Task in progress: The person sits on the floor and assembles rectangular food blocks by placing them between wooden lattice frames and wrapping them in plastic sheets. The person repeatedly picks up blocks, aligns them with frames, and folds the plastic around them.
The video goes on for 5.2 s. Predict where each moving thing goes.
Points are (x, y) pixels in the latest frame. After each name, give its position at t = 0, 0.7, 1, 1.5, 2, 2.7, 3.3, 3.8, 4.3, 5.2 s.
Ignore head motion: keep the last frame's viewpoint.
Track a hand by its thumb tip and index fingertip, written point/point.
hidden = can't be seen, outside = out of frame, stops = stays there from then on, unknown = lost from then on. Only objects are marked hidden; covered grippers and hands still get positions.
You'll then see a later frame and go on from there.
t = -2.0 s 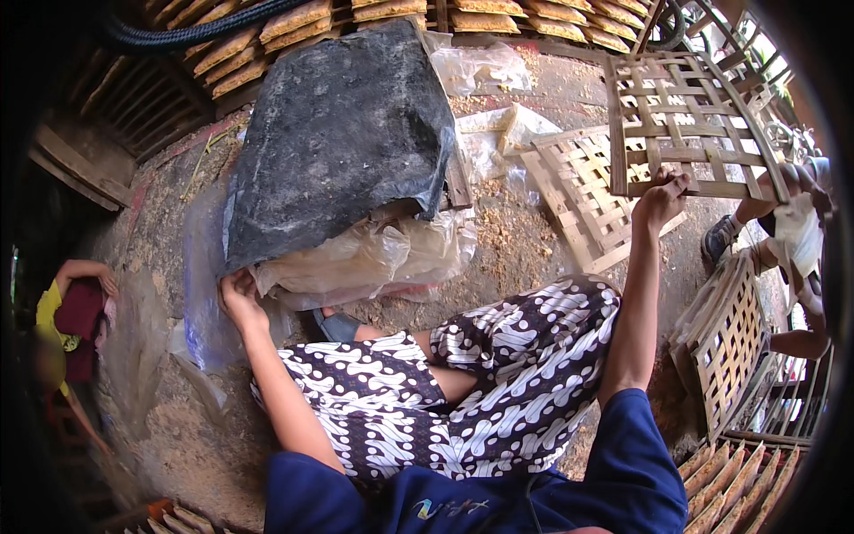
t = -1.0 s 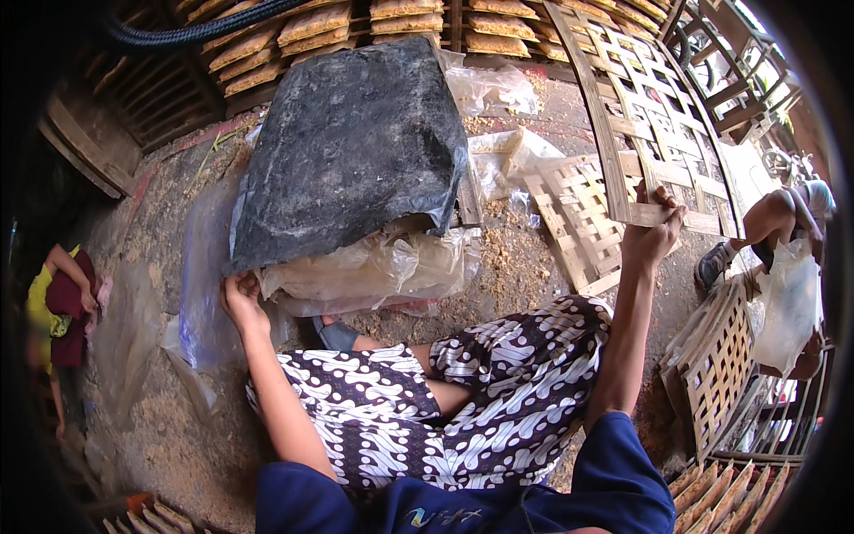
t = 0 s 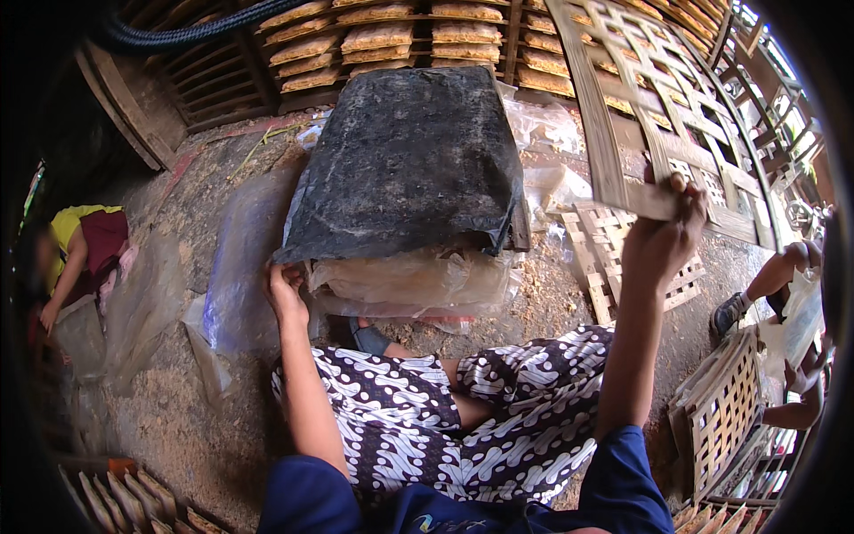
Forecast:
wooden lattice frame: (667, 113) (377, 123) (386, 144) (380, 166) (377, 164) (378, 166) (381, 170) (380, 163) (408, 162) (408, 164)
left hand: (279, 262)/(282, 255) (274, 261)/(281, 256) (271, 260)/(280, 248) (280, 259)/(292, 241) stops
right hand: (697, 194)/(683, 190) (386, 164)/(359, 157) (372, 183)/(372, 174) (351, 286)/(344, 280) (398, 246)/(391, 231) (451, 207)/(453, 205) (486, 214)/(476, 191) (445, 220)/(438, 211) (507, 125)/(524, 129) (509, 123)/(522, 127)

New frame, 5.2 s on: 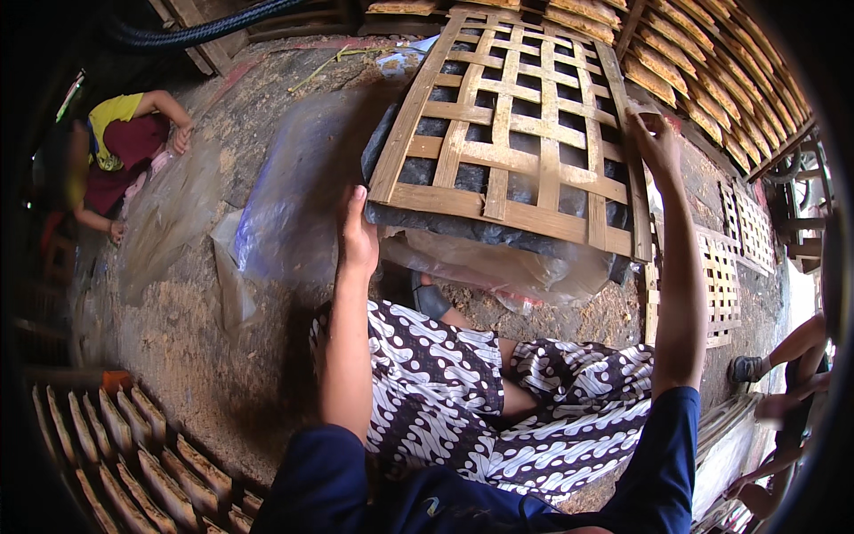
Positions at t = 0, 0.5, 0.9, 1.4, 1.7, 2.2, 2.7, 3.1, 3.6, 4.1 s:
wooden lattice frame: (515, 120) (522, 124) (511, 123) (510, 116) (509, 114) (502, 117) (549, 143) stops
left hand: (354, 189)/(371, 174) (355, 190)/(373, 174) (357, 188)/(373, 174) (364, 189)/(378, 175) (367, 190)/(374, 168) (363, 189)/(380, 164) (340, 187)/(357, 157) (320, 187)/(336, 168) (332, 192)/(343, 176) (334, 189)/(344, 175)
right hand: (631, 117)/(638, 124) (629, 121)/(642, 109) (531, 126)/(530, 105) (473, 118)/(457, 100) (466, 125)/(452, 106) (592, 95)/(590, 77) (662, 259)/(662, 252) (658, 302)/(671, 292) (649, 289)/(660, 285) (657, 272)/(657, 282)

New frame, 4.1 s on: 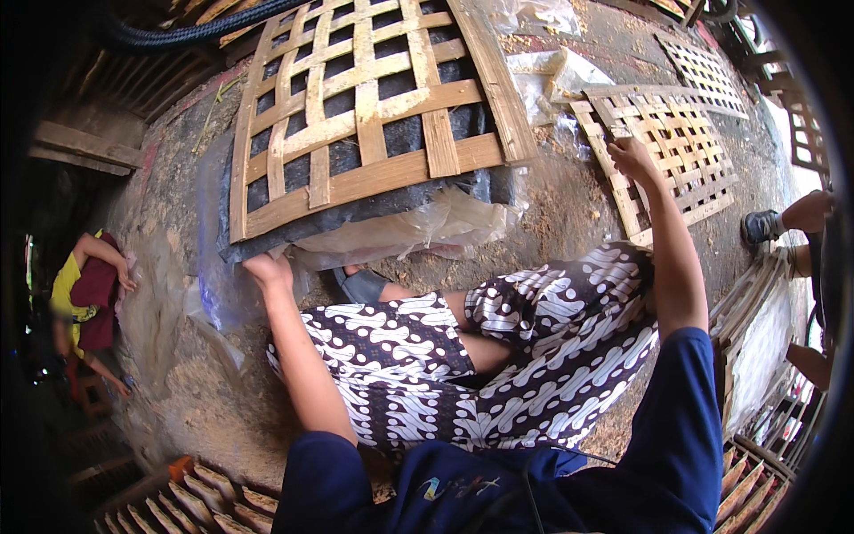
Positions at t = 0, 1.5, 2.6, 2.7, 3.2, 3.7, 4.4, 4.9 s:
wooden lattice frame: (664, 144) (679, 150) (783, 145) (761, 127) (694, 119) (696, 69) (719, 91) (733, 85)
left hand: (236, 233)/(244, 213) (211, 241)/(209, 232) (242, 219)/(239, 213) stops
right hand: (611, 149)/(617, 160) (620, 179)/(642, 158) (750, 156)/(749, 150) (739, 161)/(735, 151) (714, 153)/(714, 151) (694, 127)/(695, 110) (714, 135)/(715, 120) (725, 138)/(728, 125)

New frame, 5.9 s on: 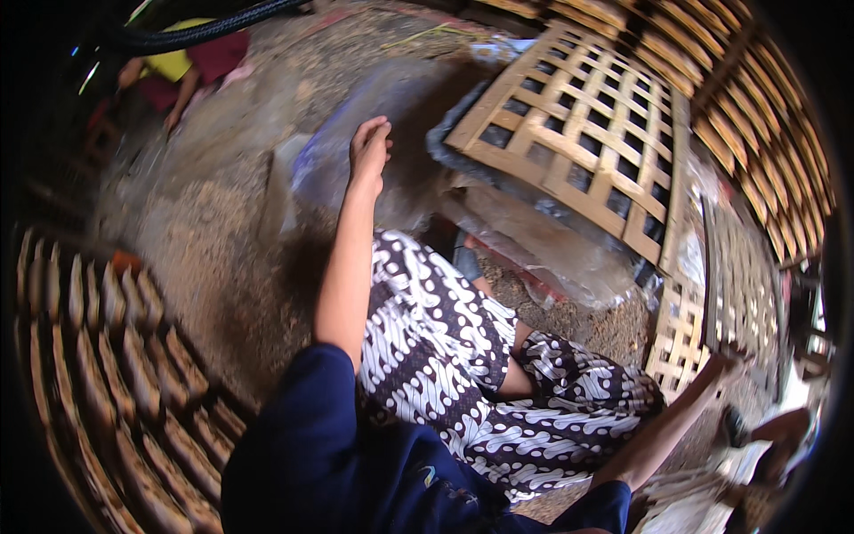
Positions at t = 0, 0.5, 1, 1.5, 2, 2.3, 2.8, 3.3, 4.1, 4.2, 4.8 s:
wooden lattice frame: (741, 287) (696, 296) (692, 334) stops
clear plastic sheet: (380, 140) (380, 140) (357, 138) (332, 101) (325, 129) (324, 133) (302, 156) (277, 55) (225, 60) (215, 67) (275, 78)
left hand: (381, 129)/(379, 123) (357, 231)/(358, 214) (384, 231)/(386, 218) (288, 90)/(287, 84) (312, 112)/(310, 108) (313, 128)/(311, 124) (325, 127)/(308, 106) (187, 41)/(185, 37) unknown
right hand: (742, 345)/(747, 345) (702, 356)/(690, 353) (723, 320)/(723, 317) (647, 209)/(661, 172) (487, 196)/(487, 168) (372, 155)/(369, 125) (331, 91)/(334, 83) outside outside outside outside

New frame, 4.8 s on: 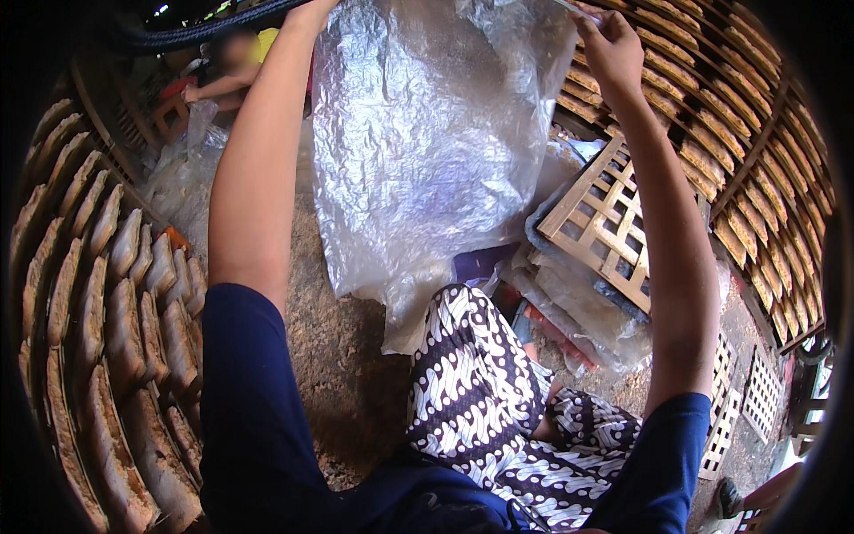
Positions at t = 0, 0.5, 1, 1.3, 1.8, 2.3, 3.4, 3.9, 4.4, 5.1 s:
wooden lattice frame: (721, 374) (721, 374) (721, 374) (721, 374) (721, 374) (721, 374) (721, 374) (721, 374) (721, 374) (730, 358)
clear plastic sheet: (434, 140) (432, 119) (650, 44) (745, 111) (699, 206) (643, 234) (636, 243) (639, 257) stops
left hand: outside (369, 42)/(370, 50) unknown
right hand: (577, 17)/(582, 22) (526, 138)/(524, 140) unknown

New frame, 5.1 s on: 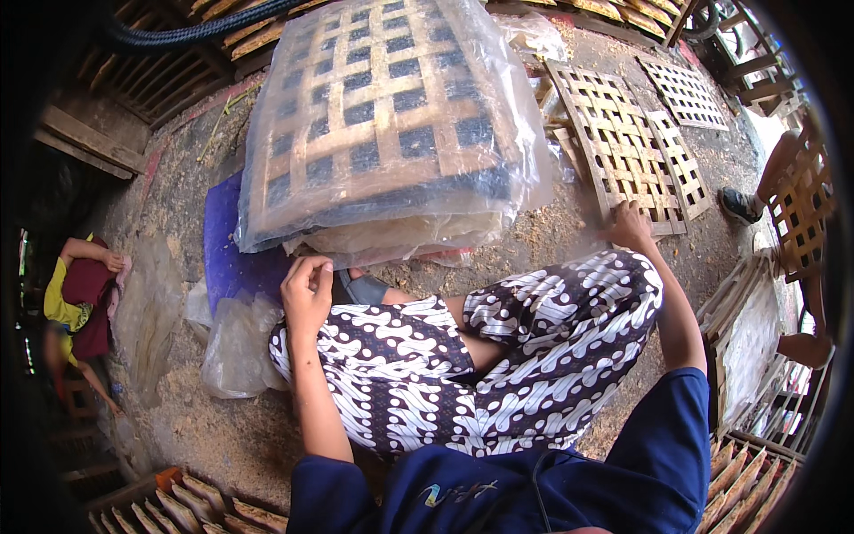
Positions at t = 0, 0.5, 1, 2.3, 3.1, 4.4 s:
wooden lattice frame: (617, 144) (626, 132) (678, 104) (641, 96) (634, 120) (623, 126)
left hand: (327, 265)/(326, 263) (328, 266)/(327, 264) (329, 266)/(328, 263) outside (574, 77)/(595, 48) (597, 33)/(607, 16)
right hand: (601, 239)/(626, 206) (638, 188)/(642, 179) (731, 172)/(731, 162) (603, 220)/(633, 195) (593, 198)/(617, 159) (562, 149)/(569, 143)

